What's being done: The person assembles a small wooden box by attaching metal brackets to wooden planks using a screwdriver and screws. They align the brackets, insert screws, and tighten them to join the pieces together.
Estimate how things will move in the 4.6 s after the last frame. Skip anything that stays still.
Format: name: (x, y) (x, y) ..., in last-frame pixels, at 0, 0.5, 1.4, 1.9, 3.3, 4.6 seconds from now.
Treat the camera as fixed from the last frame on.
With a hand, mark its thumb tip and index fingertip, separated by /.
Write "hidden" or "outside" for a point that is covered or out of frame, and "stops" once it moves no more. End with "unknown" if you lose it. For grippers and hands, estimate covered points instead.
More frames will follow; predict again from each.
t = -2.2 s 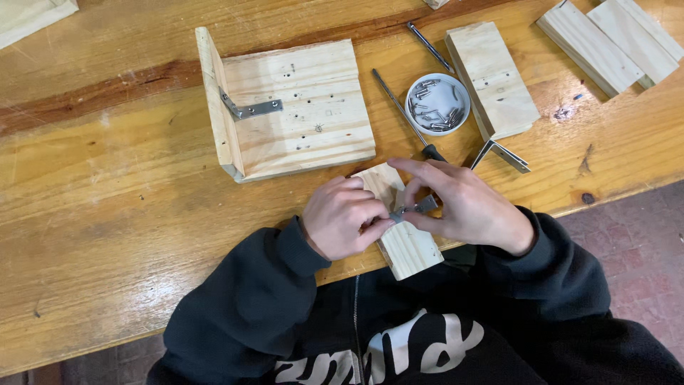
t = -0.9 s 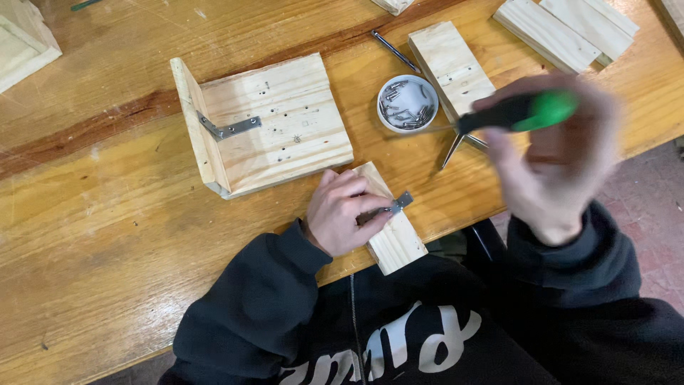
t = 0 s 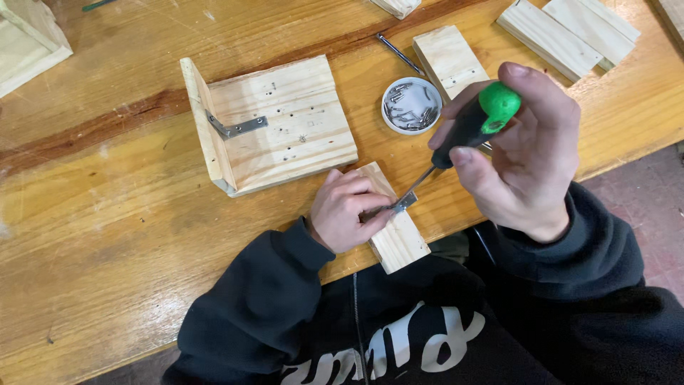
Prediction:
green and black screwdriver: (451, 149) (439, 152) (425, 147) (430, 151) (418, 164) (413, 163)
left hand: (395, 211)/(393, 206) (394, 210)/(391, 208) (392, 209)/(390, 202) (395, 211)/(392, 203) (372, 215)/(377, 201) (372, 216)/(375, 201)
right hand: (462, 148)/(513, 74) (436, 160)/(494, 88) (439, 142)/(478, 84) (445, 144)/(481, 99) (415, 180)/(455, 130) (401, 163)/(443, 112)

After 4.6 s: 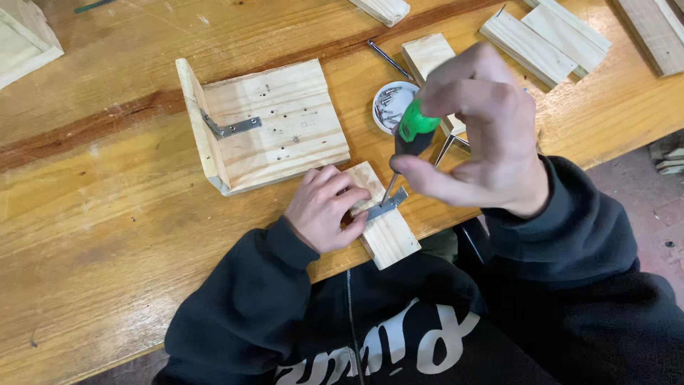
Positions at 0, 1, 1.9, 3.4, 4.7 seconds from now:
green and black screwdriver: (403, 153) (395, 172) (399, 156) (391, 183) (389, 179)
small silver screw: (382, 204) (395, 206) (397, 206) hidden (385, 222)
left hand: (363, 213)/(366, 198) (364, 214)/(367, 197) (365, 214)/(369, 198) (366, 212)/(365, 196) (369, 251)/(370, 204)
right hand: (392, 154)/(431, 105) (395, 181)/(402, 147) (413, 152)/(410, 114) (363, 192)/(387, 147) (376, 176)/(386, 138)

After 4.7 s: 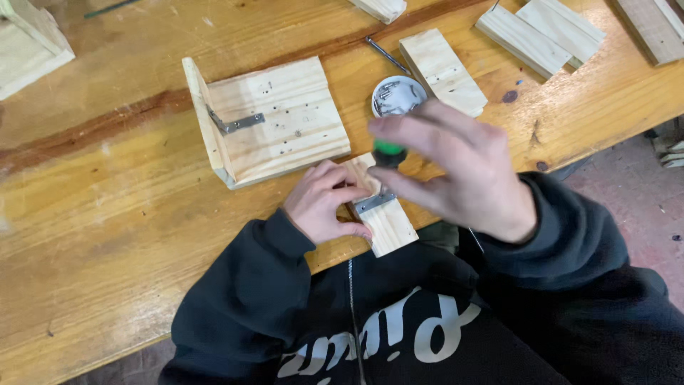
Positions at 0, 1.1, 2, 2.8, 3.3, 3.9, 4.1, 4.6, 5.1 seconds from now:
green and black screwdriver: (387, 163) (374, 150) stops
small silver screw: hidden hidden (373, 177) (357, 188) hidden hidden hidden hidden (361, 206)
left hand: (371, 240)/(371, 194) (369, 230)/(366, 196) (371, 230)/(365, 196) (359, 187)/(351, 190) (361, 202)/(353, 198) (355, 203)/(353, 198) (354, 200)/(352, 197) (353, 199)/(352, 198) (363, 209)/(363, 202)
right hand: (374, 161)/(382, 121) (396, 121)/(402, 116) (368, 168)/(365, 174) (357, 177)/(364, 184) (362, 189)/(381, 197) (362, 196)/(375, 205) (359, 195)/(375, 204) (358, 193)/(373, 201) (408, 172)/(409, 166)

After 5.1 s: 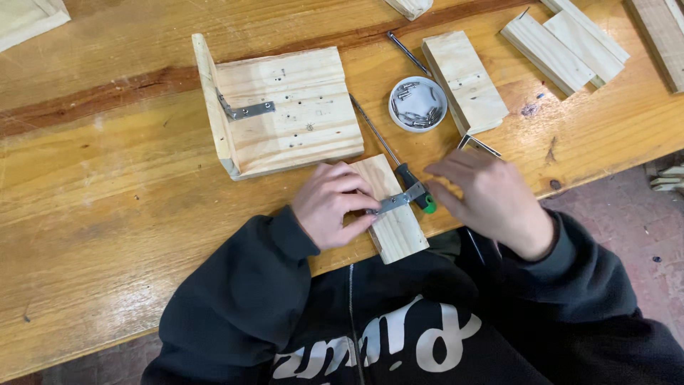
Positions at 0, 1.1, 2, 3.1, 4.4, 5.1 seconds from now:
green and black screwdriver: (398, 163) (474, 155) (419, 156) (415, 162) (425, 160) (431, 169)
small silver screw: (372, 212) (367, 208) (377, 213) (378, 212) (379, 212) (390, 212)
left hand: (374, 215)/(375, 207) (375, 221)/(371, 199) (375, 220)/(372, 200) (376, 220)/(372, 197) (375, 221)/(372, 198) (369, 223)/(361, 183)
right hand: (426, 182)/(428, 176) (522, 142)/(527, 95) (427, 138)/(439, 81) (399, 171)/(446, 118) (400, 163)/(458, 118) (430, 173)/(451, 150)

